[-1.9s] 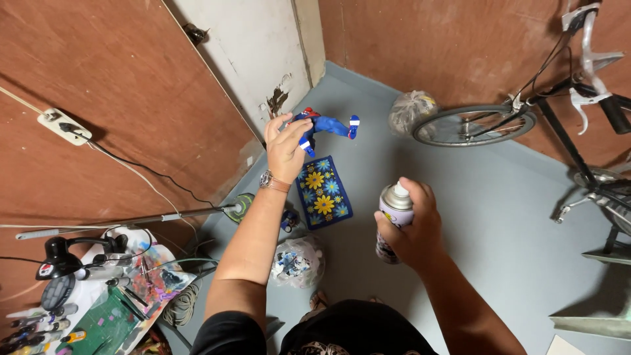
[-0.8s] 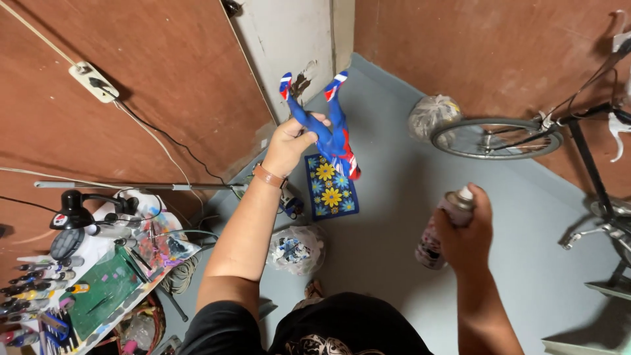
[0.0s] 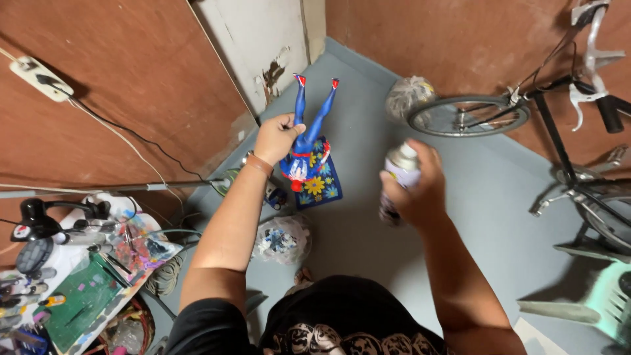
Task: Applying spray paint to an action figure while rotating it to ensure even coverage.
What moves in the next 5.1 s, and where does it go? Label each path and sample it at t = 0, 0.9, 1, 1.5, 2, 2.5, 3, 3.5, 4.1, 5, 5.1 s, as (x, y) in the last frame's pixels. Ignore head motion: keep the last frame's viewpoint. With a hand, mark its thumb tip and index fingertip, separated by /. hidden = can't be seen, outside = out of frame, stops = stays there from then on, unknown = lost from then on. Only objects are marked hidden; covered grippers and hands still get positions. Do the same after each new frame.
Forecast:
red and blue Spider-Man action figure: (302, 150) (302, 135) (299, 130) (293, 161) (299, 167) (307, 171) (307, 173) (311, 141) (279, 154) (259, 113) (258, 107)
lavender spray paint can: (397, 184) (353, 170) (358, 178) (357, 171) (352, 171) (348, 173) (345, 169) (355, 172) (352, 178) (359, 166) (353, 164)
left hand: (304, 128)/(301, 128) (300, 136)/(295, 132) (298, 134)/(294, 131) (295, 134)/(296, 131) (304, 140)/(303, 136) (314, 144)/(313, 138) (319, 150)/(319, 143) (306, 148)/(303, 146) (300, 140)/(300, 140) (293, 117)/(293, 117) (293, 114)/(293, 113)
right hand: (383, 177)/(408, 144) (336, 157)/(350, 124) (343, 168)/(355, 133) (342, 163)/(356, 126) (338, 160)/(355, 124) (332, 159)/(350, 121) (327, 154)/(342, 120) (339, 157)/(356, 122) (335, 165)/(348, 134) (340, 152)/(358, 116) (335, 152)/(347, 118)

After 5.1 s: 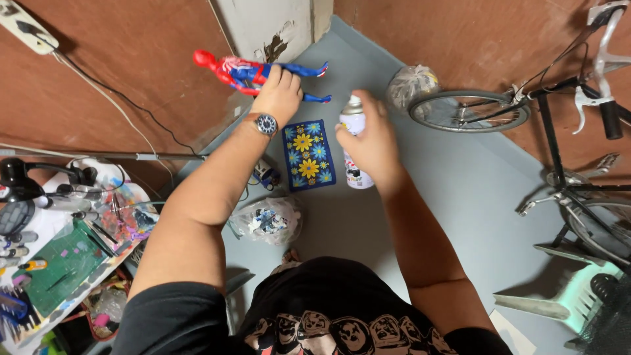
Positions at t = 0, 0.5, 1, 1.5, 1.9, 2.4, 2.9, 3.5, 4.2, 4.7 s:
red and blue Spider-Man action figure: (260, 76) (261, 50) (262, 47) (257, 47) (247, 13) outside outside (261, 1) (250, 24) (279, 73)
lavender spray paint can: (356, 144) (352, 152) (362, 132) (358, 148) (371, 159) (367, 137) (363, 140) (375, 142) (373, 164) (370, 159)
left hand: (297, 88)/(297, 87) (294, 80)/(297, 80) (291, 74)/(296, 77) (291, 70)/(292, 75) (288, 48)/(281, 51) (286, 36)/(279, 41) (292, 40)/(281, 51) (285, 39)/(284, 47) (267, 33)/(270, 42) (273, 65)/(269, 73)
right hand: (338, 131)/(355, 95) (337, 137)/(349, 103) (351, 113)/(369, 79) (345, 129)/(363, 93) (354, 139)/(379, 98) (350, 115)/(378, 73) (348, 123)/(371, 81) (364, 125)/(391, 87) (364, 148)/(384, 112) (360, 144)/(380, 110)

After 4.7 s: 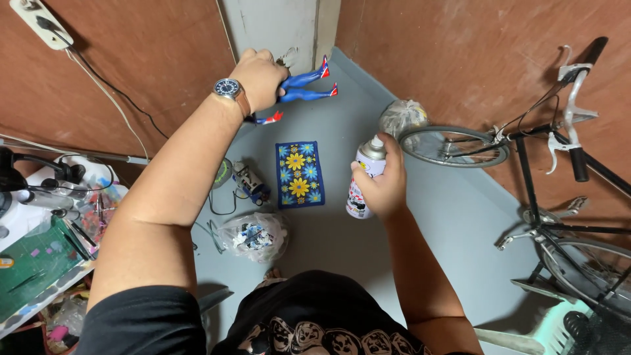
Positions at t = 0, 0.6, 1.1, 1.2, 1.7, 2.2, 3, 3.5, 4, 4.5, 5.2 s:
red and blue Spider-Man action figure: (286, 94) (264, 129) (262, 135) (263, 136) (265, 135) (279, 157) (268, 195) (298, 194) (313, 189) (308, 182) (312, 192)
lavender spray paint can: (366, 180) (356, 174) (354, 176) (362, 182) (370, 194) (404, 239) (393, 244) (358, 197) (362, 193) (371, 196) (373, 197)
left hand: (281, 86)/(276, 92) (282, 109)/(273, 112) (283, 119)/(279, 120) (282, 118)/(278, 120) (278, 111)/(278, 114) (266, 141)/(276, 132) (258, 169)/(257, 165) (296, 170)/(302, 166) (314, 171)/(326, 163) (305, 172)/(320, 159) (307, 180)/(325, 166)
right hand: (358, 166)/(378, 136) (343, 160)/(367, 127) (341, 164)/(364, 130) (348, 169)/(373, 136) (357, 183)/(380, 152) (397, 222)/(416, 198) (385, 226)/(401, 200) (341, 192)/(355, 153) (345, 177)/(362, 142) (354, 186)/(369, 153) (356, 189)/(367, 154)

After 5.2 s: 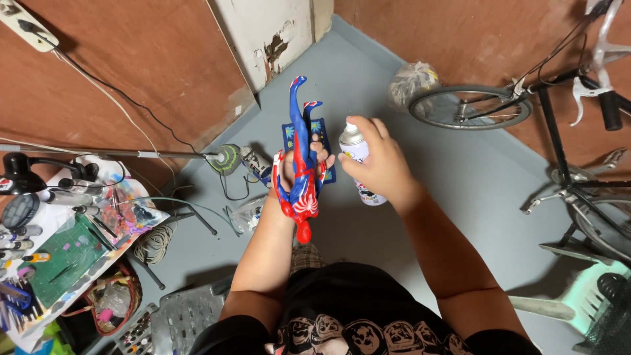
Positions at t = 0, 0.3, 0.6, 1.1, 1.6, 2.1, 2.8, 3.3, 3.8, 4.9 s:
red and blue Spider-Man action figure: (303, 168) (305, 170) (305, 170) (300, 164) (295, 162) (269, 165) (100, 350) outside outside outside
lavender spray paint can: (361, 166) (364, 167) (363, 164) (395, 186) (411, 225) (402, 225) (266, 243) (176, 296) outside outside
left hand: (296, 155)/(315, 140) (295, 155)/(316, 139) (293, 154)/(317, 138) (278, 156)/(305, 134) (270, 153)/(293, 124) (248, 160)/(250, 146) outside/(84, 354) outside outside outside
right hand: (342, 160)/(350, 121) (346, 160)/(355, 121) (345, 157)/(356, 120) (382, 178)/(397, 141) (398, 210)/(415, 180) (387, 211)/(400, 187) (254, 246)/(252, 208) (166, 304)/(148, 277) outside outside

